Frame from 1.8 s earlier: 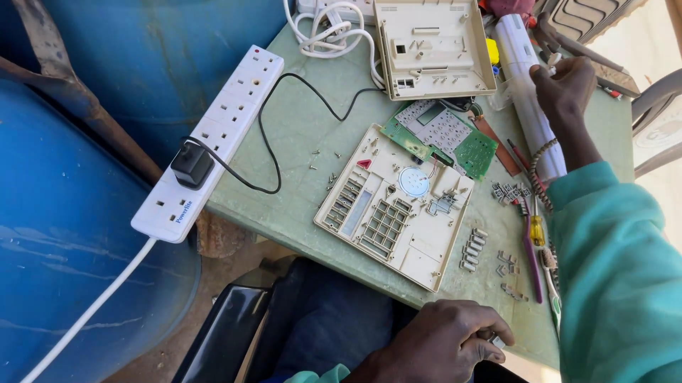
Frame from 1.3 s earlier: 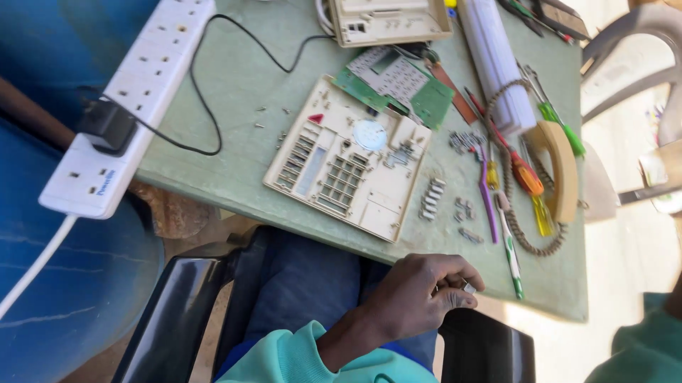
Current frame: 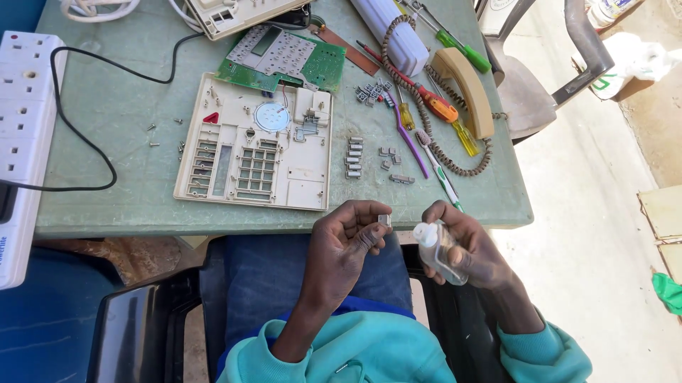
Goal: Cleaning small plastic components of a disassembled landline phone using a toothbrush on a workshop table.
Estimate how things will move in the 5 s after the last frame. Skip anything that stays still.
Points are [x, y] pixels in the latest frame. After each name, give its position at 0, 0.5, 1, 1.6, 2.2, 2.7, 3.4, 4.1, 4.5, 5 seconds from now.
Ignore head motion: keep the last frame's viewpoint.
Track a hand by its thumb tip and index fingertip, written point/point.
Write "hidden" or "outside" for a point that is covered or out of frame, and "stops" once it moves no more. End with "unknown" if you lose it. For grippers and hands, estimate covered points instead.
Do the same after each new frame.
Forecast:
clear plastic bottle with white pump: [441, 253] [427, 231] [381, 233] [388, 229] [373, 228] [342, 227] [341, 222] [365, 238] [426, 128] outside
small grey keypad button: [385, 220] [391, 218] [379, 216] hidden hidden hidden hidden [373, 216] [376, 216] [367, 217]
left hand: [382, 220]/[387, 209] [387, 220]/[397, 210] [377, 222]/[386, 207] [377, 220]/[386, 207] [375, 217]/[386, 204] [375, 213]/[383, 200] [372, 212]/[379, 197] [365, 219]/[383, 198] [372, 220]/[381, 199] [365, 215]/[371, 207]
right hand: [453, 254]/[420, 224] [444, 205]/[421, 215] [432, 208]/[416, 218] [439, 200]/[428, 201] [430, 196]/[428, 202] [408, 191]/[424, 199] [405, 187]/[418, 196] [441, 207]/[416, 194] [465, 125]/[464, 93] outside

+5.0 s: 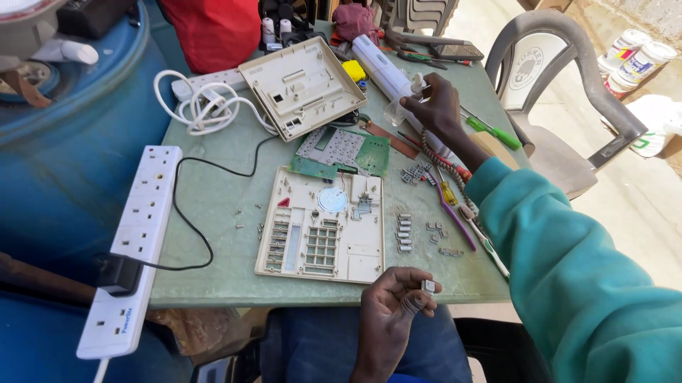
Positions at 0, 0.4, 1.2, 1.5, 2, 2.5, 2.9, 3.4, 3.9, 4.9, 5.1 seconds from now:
clear plastic bottle with white pump: [402, 104] [396, 101] [482, 124] stops
green and white toothbrush: [485, 243] [485, 243] [486, 241] [486, 232] [526, 300] [508, 315] [509, 306] [503, 312] [499, 312] [519, 311] [501, 312]
small grey keypad button: [428, 286] [424, 284] [450, 300] [452, 301] [446, 289] [435, 283] [430, 282] [433, 283] [437, 291] [417, 278] [427, 283]
left hand: [428, 285]/[430, 276] [425, 285]/[427, 277] [451, 306]/[451, 293] [456, 307]/[452, 294] [449, 296]/[444, 282] [439, 287]/[434, 274] [434, 287]/[430, 271] [437, 289]/[431, 272] [448, 294]/[443, 284] [423, 287]/[416, 273] [433, 294]/[426, 279]
right hand: [401, 100]/[416, 90] [389, 102]/[404, 85] [488, 260]/[494, 249] [491, 250]/[494, 248] [534, 316]/[521, 299] [514, 327]/[499, 308] [513, 319]/[497, 302] [510, 324]/[494, 306] [509, 324]/[493, 307] [524, 324]/[509, 305] [505, 326]/[492, 306]

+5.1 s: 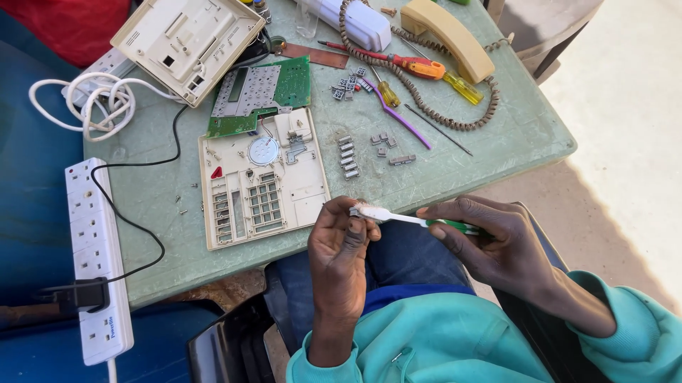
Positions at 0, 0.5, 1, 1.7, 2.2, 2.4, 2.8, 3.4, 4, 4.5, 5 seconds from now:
green and white toothbrush: [422, 221] [425, 221] [414, 224] [423, 222] [433, 218] [415, 222] [414, 223] [444, 203] [427, 225] [420, 226] [416, 220]
left hand: [360, 222]/[357, 206] [357, 218]/[352, 207] [368, 223]/[366, 211] [365, 223]/[365, 209] [349, 223]/[351, 211] [359, 223]/[365, 207] [365, 225]/[365, 213] [350, 228]/[349, 216] [362, 227]/[359, 203] [362, 226]/[359, 210] [368, 226]/[369, 216]
right hand: [432, 232]/[422, 214] [436, 228]/[423, 212] [428, 233]/[419, 215] [434, 232]/[424, 213] [439, 226]/[427, 209] [423, 232]/[415, 215] [426, 232]/[415, 215] [449, 214]/[438, 197] [436, 231]/[425, 215] [428, 235]/[419, 216] [426, 231]/[415, 212]

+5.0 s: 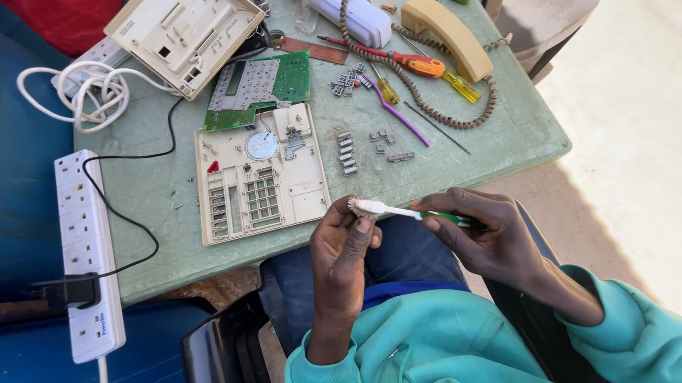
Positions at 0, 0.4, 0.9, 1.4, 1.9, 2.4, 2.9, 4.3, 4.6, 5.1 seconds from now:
green and white toothbrush: [418, 215] [434, 209] [434, 218] [446, 192] [436, 219] [437, 204] [497, 157] [513, 151] [438, 127] [432, 121]
small grey keypad button: [359, 211] [366, 214] [367, 220] [364, 217] [365, 216] [360, 214] hidden hidden [367, 125] [367, 125]
small grey keypad button: hidden hidden hidden hidden hidden hidden hidden hidden [335, 129] [339, 208]
left hand: [369, 221]/[370, 211] [372, 224]/[365, 213] [373, 223]/[369, 215] [366, 225]/[359, 217] [369, 222]/[365, 213] [366, 218]/[363, 211] [358, 129]/[359, 111] [349, 109]/[346, 100] [340, 127]/[332, 114] [347, 215]/[334, 206]
right hand: [427, 226]/[416, 208] [449, 221]/[431, 204] [449, 220]/[434, 204] [457, 198]/[443, 186] [449, 223]/[434, 206] [451, 211]/[435, 198] [506, 164]/[497, 151] [519, 161]/[507, 147] [445, 124]/[436, 115] [432, 123]/[422, 114]

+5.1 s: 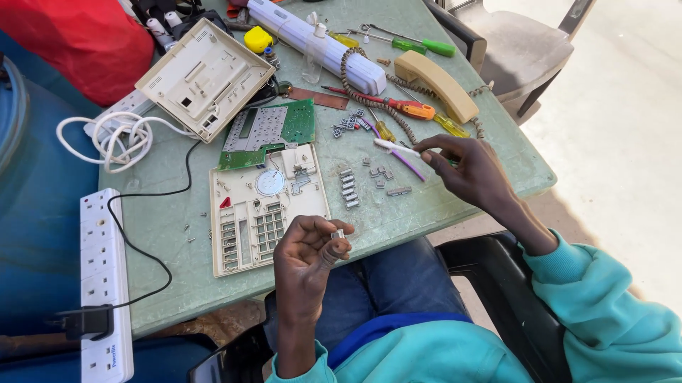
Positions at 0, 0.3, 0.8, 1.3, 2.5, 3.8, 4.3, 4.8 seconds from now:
green and white toothbrush: [420, 154] [424, 230] [392, 254] [414, 241] [380, 250] [370, 266] [385, 268] [427, 233]
small grey keypad button: [338, 234] [334, 250] [333, 252] [309, 252] [338, 250] [349, 269] [331, 270] [311, 272]
left hand: [346, 240]/[333, 232] [334, 259]/[339, 240] [339, 263]/[334, 246] [317, 266]/[307, 245] [343, 261]/[340, 247] [358, 277]/[350, 261] [363, 279]/[347, 264] [327, 277]/[296, 272]
right hand: [420, 157]/[412, 149] [432, 234]/[419, 220] [407, 260]/[391, 244] [422, 253]/[410, 239] [403, 267]/[379, 255] [395, 278]/[372, 261] [408, 275]/[390, 261] [437, 237]/[422, 227]

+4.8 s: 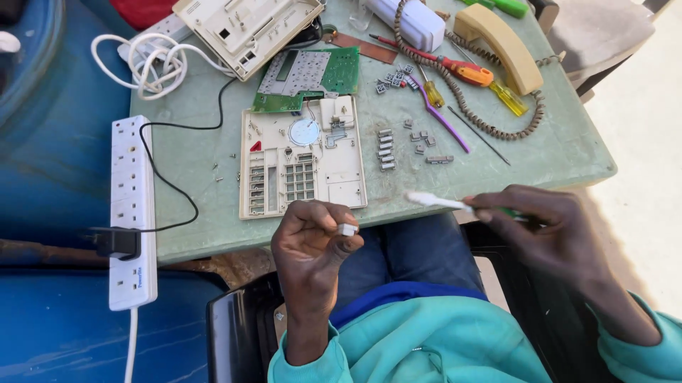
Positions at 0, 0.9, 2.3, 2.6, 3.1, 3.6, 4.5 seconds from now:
green and white toothbrush: [471, 209] [434, 232] [479, 206] [453, 236] [512, 181] [553, 171] [560, 163]
small grey keypad button: [347, 230] [367, 233] [358, 227] [369, 230] [360, 204] [379, 182] [402, 156]
left hand: [364, 237]/[331, 227] [380, 229]/[354, 245] [357, 226]/[352, 216] [370, 235]/[371, 226] [370, 206]/[362, 194] [386, 158]/[406, 149] [375, 94]/[379, 87]
right hand: [482, 214]/[467, 202] [457, 235]/[436, 220] [492, 211]/[479, 197] [468, 241]/[452, 225] [523, 191]/[513, 175] [568, 180]/[556, 160] [574, 172]/[560, 155]

